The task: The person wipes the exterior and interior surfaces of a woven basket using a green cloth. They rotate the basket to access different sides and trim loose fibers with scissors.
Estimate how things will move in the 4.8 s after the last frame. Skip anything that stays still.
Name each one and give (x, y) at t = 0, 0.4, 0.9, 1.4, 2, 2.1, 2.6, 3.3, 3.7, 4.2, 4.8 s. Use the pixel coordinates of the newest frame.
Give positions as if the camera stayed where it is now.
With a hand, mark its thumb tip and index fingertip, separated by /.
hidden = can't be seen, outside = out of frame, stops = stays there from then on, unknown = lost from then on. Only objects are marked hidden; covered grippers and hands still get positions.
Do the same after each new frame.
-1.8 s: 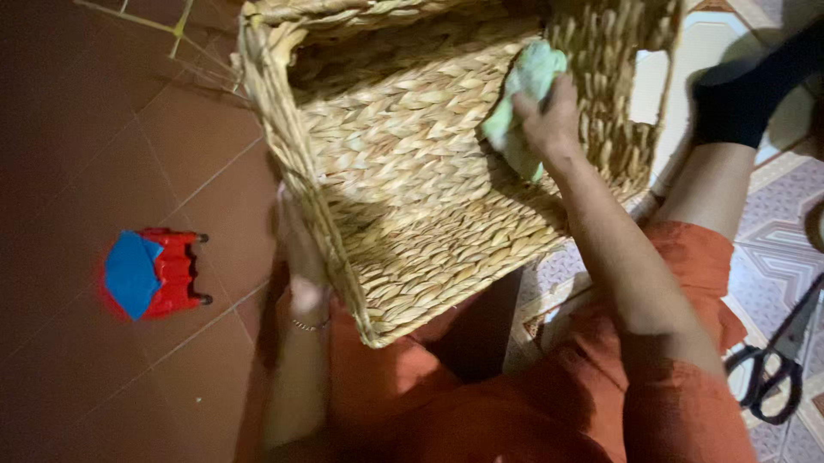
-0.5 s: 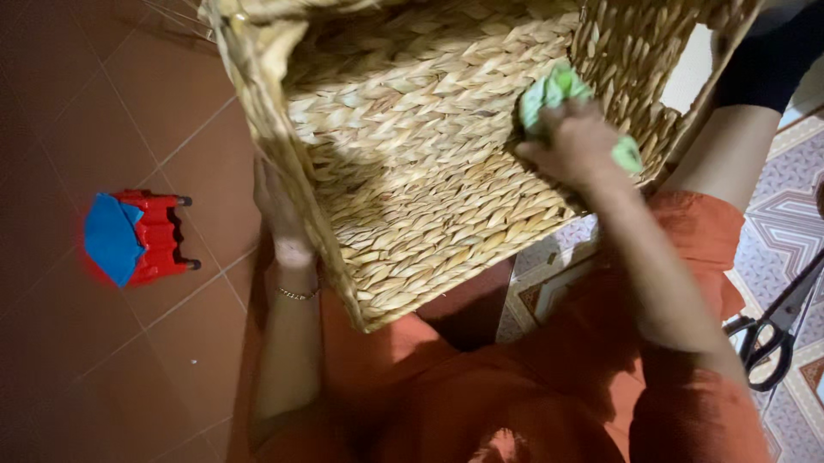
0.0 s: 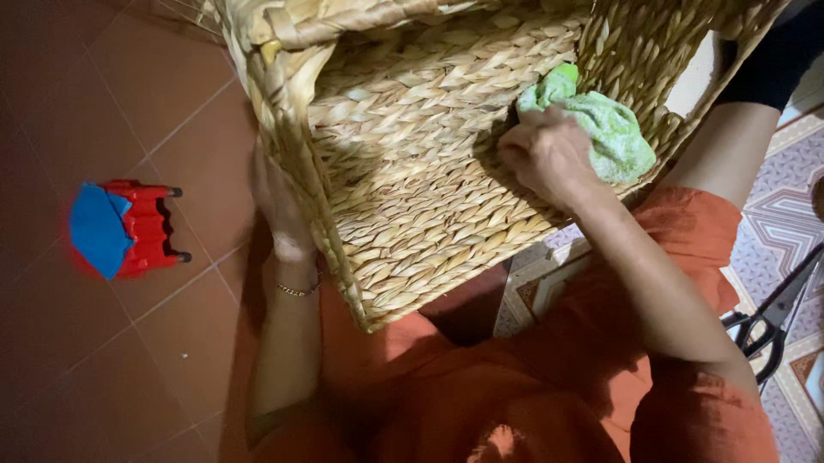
large woven basket: (470, 122) (465, 128) (474, 132) (444, 117) (408, 102) (418, 99) (442, 118) (449, 123) (446, 121) (451, 118) (456, 115)
black-handled scissors: (769, 322) (769, 322) (769, 322) (769, 322) (774, 318) (779, 324) (641, 234) (553, 196) (548, 191) (540, 189) (575, 214)
left hand: (272, 150)/(288, 130) (265, 151)/(282, 134) (276, 160)/(282, 130) (307, 150)/(313, 126) (330, 124)/(337, 109) (303, 135)/(313, 117) (269, 139)/(287, 115) (266, 137)/(275, 114) (262, 145)/(266, 123) (264, 144)/(265, 120) (253, 121)/(268, 87)
right hand: (514, 142)/(513, 132) (491, 178)/(492, 170) (488, 158)/(495, 159) (802, 249)/(783, 256) (726, 341)/(749, 342) (748, 340)/(776, 345) (634, 281)/(660, 212) (571, 221)/(562, 175) (570, 221)/(558, 167) (555, 219)/(552, 171) (617, 262)/(612, 198)

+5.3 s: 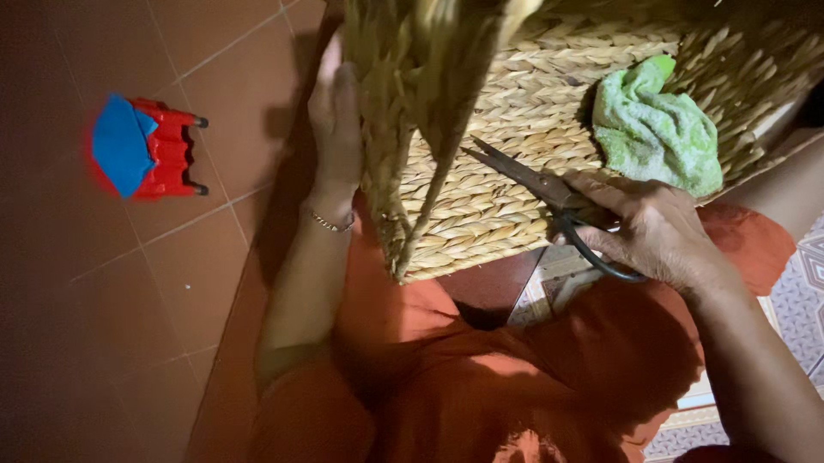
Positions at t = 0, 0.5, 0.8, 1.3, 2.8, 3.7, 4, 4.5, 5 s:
large woven basket: (547, 109) (546, 108) (542, 107) (544, 106) (543, 109) (560, 53) (544, 45) (533, 3) (525, 12)
black-handled scissors: (556, 199) (549, 197) (566, 194) (561, 193) (545, 193) outside outside outside outside
left hand: (344, 70)/(341, 25) (340, 66)/(339, 25) (339, 64)/(336, 22) (338, 66)/(336, 21) (336, 73)/(339, 25) (328, 48)/(358, 32) (323, 46)/(349, 33) (339, 37)/(360, 26) (360, 40)/(352, 27)
right hand: (582, 242)/(577, 180) (582, 242)/(582, 191) (579, 229)/(576, 165) (581, 232)/(578, 174) (559, 230)/(550, 196) (802, 305)/outside (796, 358)/(821, 351) (734, 363)/(774, 364) (732, 336)/(734, 325)

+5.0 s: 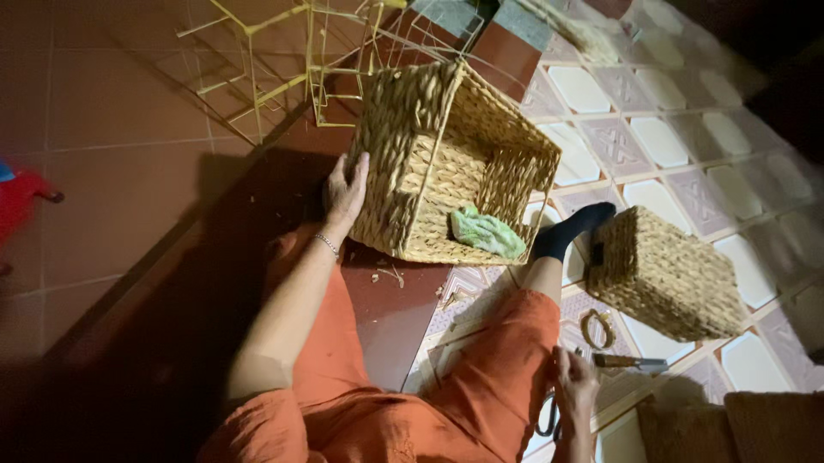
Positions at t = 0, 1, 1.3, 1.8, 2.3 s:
large woven basket: (451, 167) (457, 170) (458, 167) (457, 178) (469, 187)
green cloth: (487, 233) (487, 233) (487, 233) (476, 225) (408, 234)
left hand: (367, 158)/(346, 154) (388, 160)/(369, 151) (378, 160)/(358, 154) (358, 162)/(354, 149) (363, 162)/(362, 151)
right hand: (556, 354)/(555, 352) (552, 272)/(560, 262) (499, 242)/(511, 214) (470, 237)/(486, 232) (408, 254)/(419, 251)

